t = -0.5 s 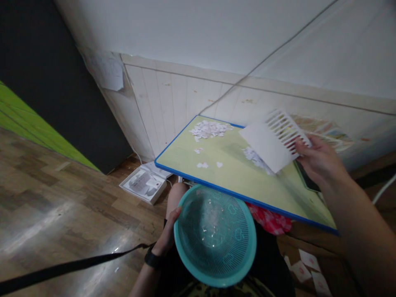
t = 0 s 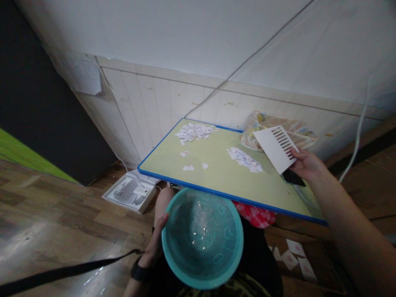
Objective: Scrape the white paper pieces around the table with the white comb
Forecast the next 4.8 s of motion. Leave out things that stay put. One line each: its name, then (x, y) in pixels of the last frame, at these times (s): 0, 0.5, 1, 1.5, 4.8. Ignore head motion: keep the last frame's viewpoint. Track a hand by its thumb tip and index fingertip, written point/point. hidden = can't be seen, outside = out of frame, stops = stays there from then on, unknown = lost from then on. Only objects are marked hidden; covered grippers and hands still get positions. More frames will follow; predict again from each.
white slotted plastic comb: (277, 148) (241, 160) (247, 164) (221, 165) (214, 151)
right hand: (289, 150)/(290, 151) (251, 153)/(253, 149) (251, 155)/(253, 151) (229, 158)/(229, 155) (223, 150)/(220, 148)

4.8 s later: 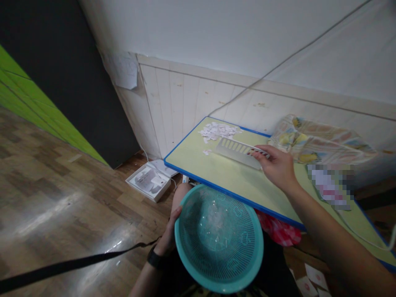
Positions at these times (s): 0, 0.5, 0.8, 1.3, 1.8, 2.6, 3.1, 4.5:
white slotted plastic comb: (241, 153) (239, 153) (242, 156) (242, 154) (255, 170) (243, 174) (250, 180) (247, 156)
teal plastic colander: hidden hidden hidden (219, 238) (216, 231) (208, 219) stops
right hand: (252, 153)/(249, 151) (252, 151)/(249, 148) (254, 155)/(251, 152) (253, 154)/(251, 152) (268, 170)/(266, 167) (256, 174)/(251, 173) (269, 183)/(264, 181) (258, 159)/(255, 155)

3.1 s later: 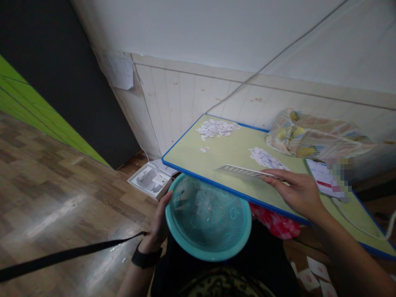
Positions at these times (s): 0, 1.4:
white slotted plastic comb: (246, 175) (243, 152)
right hand: (265, 177)/(260, 175) (255, 154)/(251, 150)

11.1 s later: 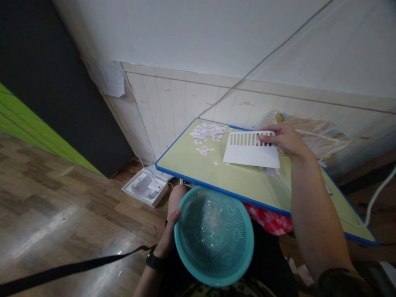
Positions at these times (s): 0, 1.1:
white slotted plastic comb: (251, 148) (290, 158)
right hand: (255, 140)/(257, 136) (299, 147)/(300, 141)

